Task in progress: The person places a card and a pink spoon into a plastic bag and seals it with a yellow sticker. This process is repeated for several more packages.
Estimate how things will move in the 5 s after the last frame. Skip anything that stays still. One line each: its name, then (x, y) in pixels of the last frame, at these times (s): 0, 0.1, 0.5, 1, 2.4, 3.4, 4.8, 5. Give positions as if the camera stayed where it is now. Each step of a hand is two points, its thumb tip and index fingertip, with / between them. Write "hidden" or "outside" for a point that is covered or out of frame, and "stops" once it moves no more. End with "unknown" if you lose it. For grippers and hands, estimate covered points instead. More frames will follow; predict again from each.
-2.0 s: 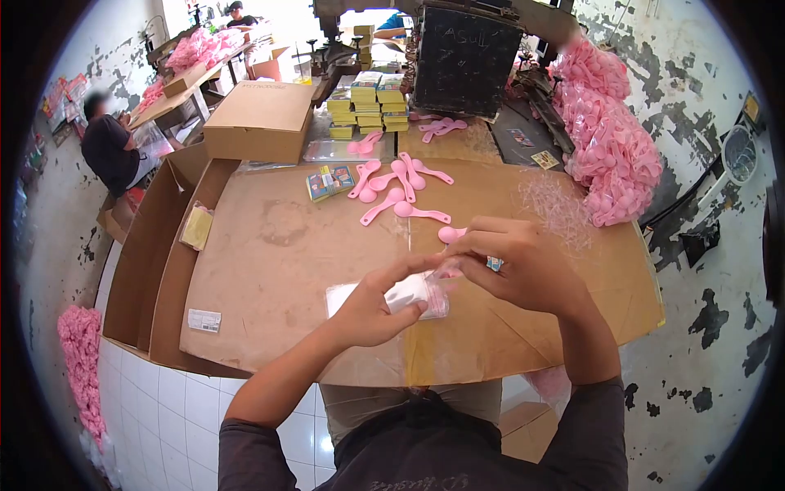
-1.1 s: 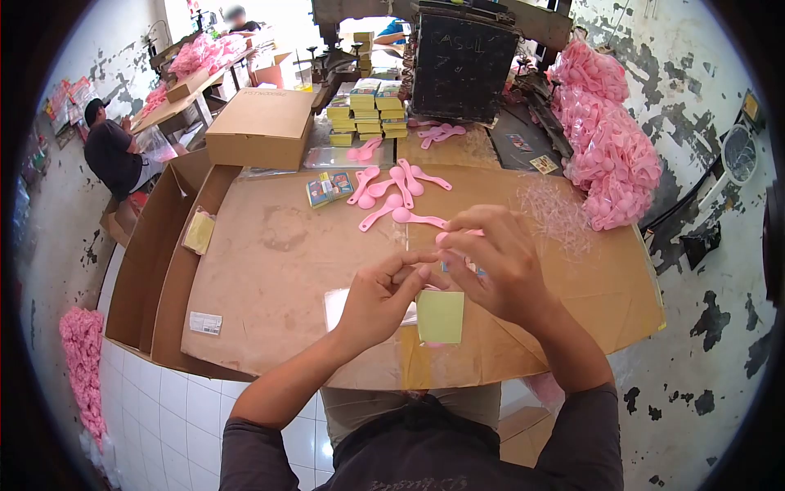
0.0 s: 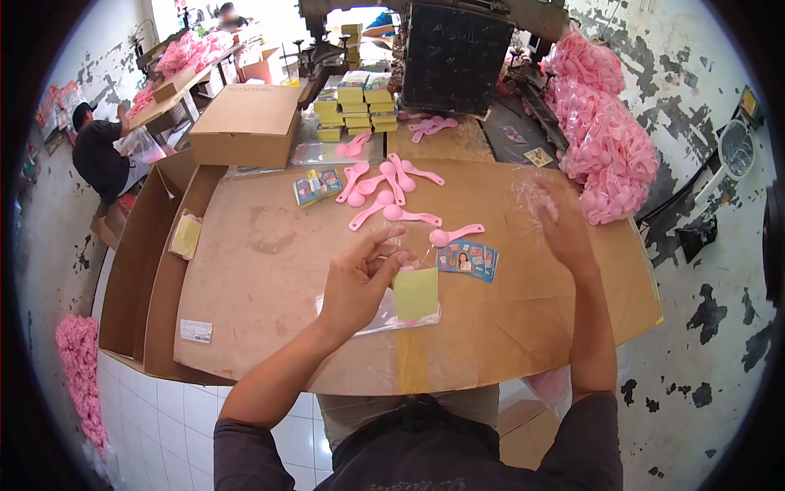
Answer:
clear bag with card and pink spoon: (416, 293) (418, 295) (422, 289) (425, 292) (406, 278) (162, 213) hidden hidden
blue picture card with yellow back: hidden hidden hidden hidden (457, 259) (457, 259) (465, 242) (452, 267)
left hand: (399, 255)/(403, 233) (400, 255)/(404, 235) (406, 264)/(410, 245) (404, 270)/(409, 257) (388, 279)/(385, 257) (166, 228)/(153, 213) (391, 283)/(388, 273) (392, 284)/(389, 273)
right hand: (539, 207)/(543, 181) (484, 241)/(479, 222) (439, 270)/(433, 264) (449, 263)/(442, 256) (471, 245)/(461, 239) (531, 213)/(527, 216) (480, 245)/(481, 236) (465, 268)/(461, 260)

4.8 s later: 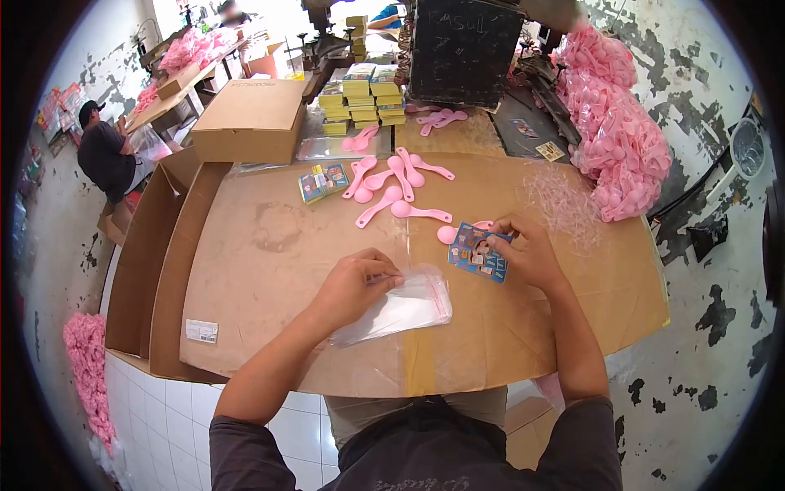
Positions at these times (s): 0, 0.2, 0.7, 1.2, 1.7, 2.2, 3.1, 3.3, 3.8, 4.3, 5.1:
pink plastic spoon: (451, 232) (451, 232) (451, 232) (451, 232) (451, 232) (456, 232) (460, 273) (449, 292) (407, 343) (431, 328) hidden
blue picture card with yellow back: (476, 241) (462, 268) (457, 263) (462, 252) (451, 284) (421, 301) (417, 308) (414, 321) (420, 328) (438, 308) (431, 329)
clear plastic bag: (399, 302) (397, 304) (392, 311) (400, 320) (413, 317) (405, 323) (404, 325) (409, 326) (413, 335) (435, 301) (430, 314)
left hand: (399, 284)/(396, 272) (400, 284)/(397, 272) (408, 273)/(413, 261) (420, 288)/(425, 291) (427, 310)/(429, 306) (422, 290)/(427, 288) (421, 291)/(426, 286) (428, 298)/(434, 288) (421, 304)/(439, 294) (428, 291)/(441, 270) (425, 287)/(429, 261)
right hand: (492, 244)/(492, 234) (476, 268)/(472, 260) (464, 259)/(459, 244) (474, 247)/(467, 234) (451, 276)/(452, 245) (470, 246)/(462, 233) (490, 250)/(478, 253) (476, 268)/(461, 257) (450, 302)/(436, 298) (455, 273)/(452, 263) (449, 275)/(448, 261)

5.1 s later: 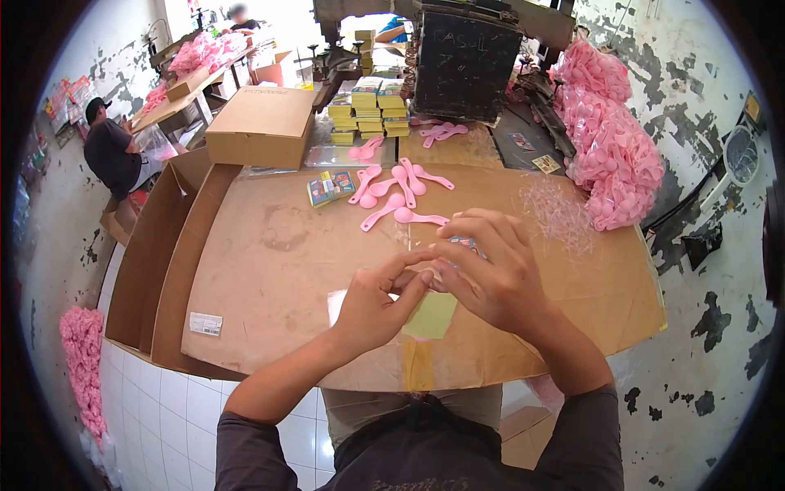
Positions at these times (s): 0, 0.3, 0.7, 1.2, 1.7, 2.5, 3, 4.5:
pink plastic spoon: hidden hidden hidden (432, 323) (435, 323) (441, 322) (441, 308) hidden
blue picture card with yellow back: (430, 315) (433, 318) (422, 301) (429, 298) (432, 292) (437, 295) (433, 278) hidden
clear plastic bag: (429, 308) (432, 314) (422, 297) (429, 295) (433, 289) (438, 295) (433, 280) hidden
left hand: (426, 281)/(429, 258) (430, 292)/(434, 261) (414, 266)/(417, 243) (416, 262)/(419, 246) (419, 269)/(426, 261) (419, 277)/(429, 266) (420, 267)/(423, 251) (402, 279)/(401, 273)
right hand: (447, 267)/(447, 253) (446, 266)/(449, 249) (576, 202)/(572, 189) (443, 284)/(434, 264) (451, 268)/(447, 260) (460, 273)/(454, 267) (454, 284)/(442, 267) (488, 246)/(487, 239)

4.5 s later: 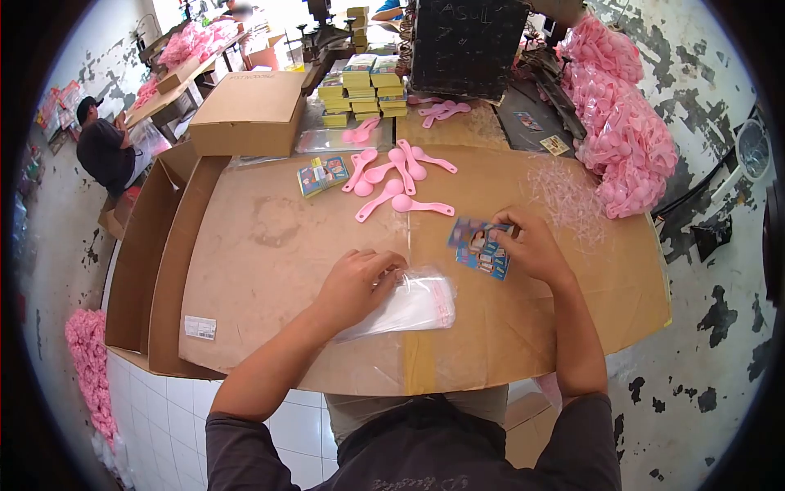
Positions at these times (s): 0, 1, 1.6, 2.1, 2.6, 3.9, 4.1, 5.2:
pink plastic spoon: (421, 205) (421, 205) (417, 206) (451, 237) (448, 255) (432, 282) hidden hidden
blue picture card with yellow back: (476, 234) (440, 273) (396, 273) (399, 279) (397, 296) (431, 315) (432, 329) (419, 303)
clear plastic bag: (402, 301) (390, 308) (388, 295) (390, 298) (392, 309) (432, 300) (436, 313) (421, 295)
left hand: (400, 277)/(400, 270) (409, 280)/(408, 247) (397, 262)/(401, 247) (396, 260)/(404, 249) (403, 270)/(411, 257) (421, 289)/(430, 258) (422, 284)/(432, 263) (411, 257)/(413, 235)
right hand: (495, 238)/(494, 230) (459, 261)/(450, 239) (437, 209)/(438, 202) (480, 219)/(467, 227) (479, 234)/(469, 235) (449, 273)/(442, 260) (448, 263)/(448, 247) (604, 213)/(597, 185)

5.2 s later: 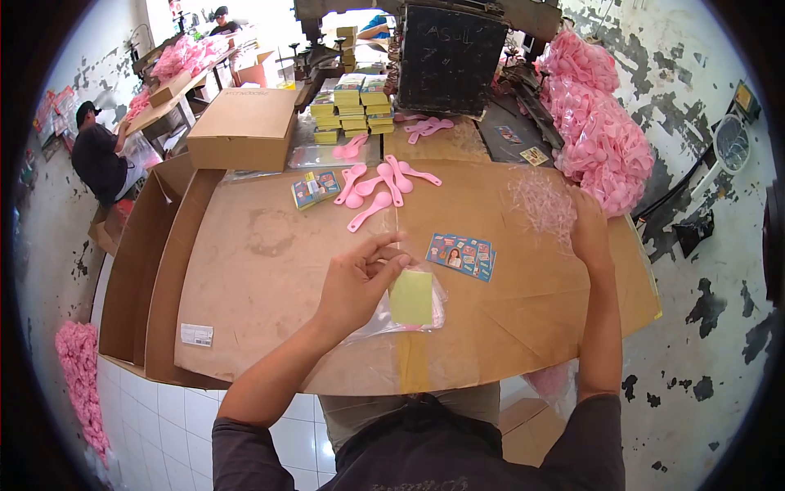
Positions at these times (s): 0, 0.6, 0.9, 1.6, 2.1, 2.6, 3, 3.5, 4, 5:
pink plastic spoon: hidden hidden (409, 320) (417, 321) (425, 323) (425, 323) (419, 314) (204, 167) hidden hidden
blue picture card with yellow back: (411, 297) (410, 293) (409, 291) (418, 290) (425, 290) (425, 290) (420, 280) (177, 190) hidden hidden
blue picture card with yellow back: (456, 253) (456, 253) (456, 253) (456, 253) (456, 253) (456, 253) (456, 253) (456, 253) (457, 250) (441, 243)
clear plastic bag: (412, 293) (410, 292) (409, 291) (418, 290) (428, 288) (425, 290) (420, 282) (183, 185) hidden hidden
left hand: (401, 259)/(403, 239) (405, 268)/(411, 258) (405, 267)/(408, 255) (402, 263)/(410, 252) (400, 269)/(412, 259) (403, 270)/(412, 260) (398, 262)/(404, 245) (184, 222)/(196, 200) (388, 290)/(384, 268) (400, 273)/(394, 248)
right hand: (581, 215)/(574, 190) (499, 220)/(492, 197) (430, 281)/(420, 263) (441, 262)/(432, 255) (451, 263)/(439, 255) (447, 265)/(438, 253) (439, 285)/(427, 266) (477, 254)/(471, 236) (474, 255)/(477, 240) (463, 254)/(460, 237)

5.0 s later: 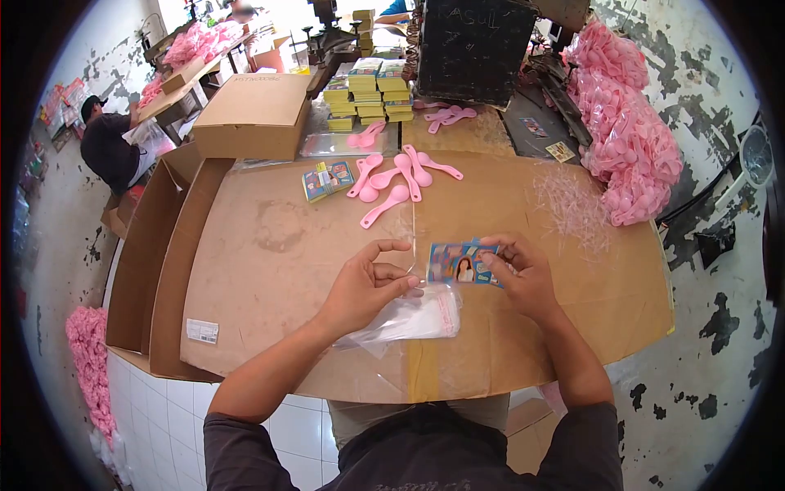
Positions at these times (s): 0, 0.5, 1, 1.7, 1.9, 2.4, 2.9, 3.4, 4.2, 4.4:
pink plastic spoon: (440, 166) (440, 166) (454, 160) (432, 289) (408, 321) (449, 305) hidden hidden hidden hidden
blue picture card with yellow back: (462, 264) (393, 325) (369, 313) (385, 342) (380, 364) (360, 404) (347, 449) (393, 419) (409, 340) (419, 336)
clear plastic bag: (392, 313) (399, 324) (392, 305) (400, 328) (404, 335) (433, 302) (421, 323) (424, 328) (420, 301) (422, 302)
left hand: (415, 279)/(409, 251) (418, 294)/(420, 263) (400, 273)/(404, 257) (414, 292)/(422, 282) (416, 300)/(430, 289) (410, 304)/(421, 258) (428, 291)/(437, 261) (429, 296)/(428, 258) (413, 270)/(417, 249) (416, 271)/(420, 253)
right hand: (484, 260)/(482, 242) (441, 295)/(439, 285) (464, 170)/(465, 164) (447, 265)/(433, 248) (436, 280)/(396, 258) (453, 279)/(457, 268) (444, 265)/(446, 252) (432, 278)/(433, 261) (572, 226)/(572, 203) (463, 287)/(461, 257)

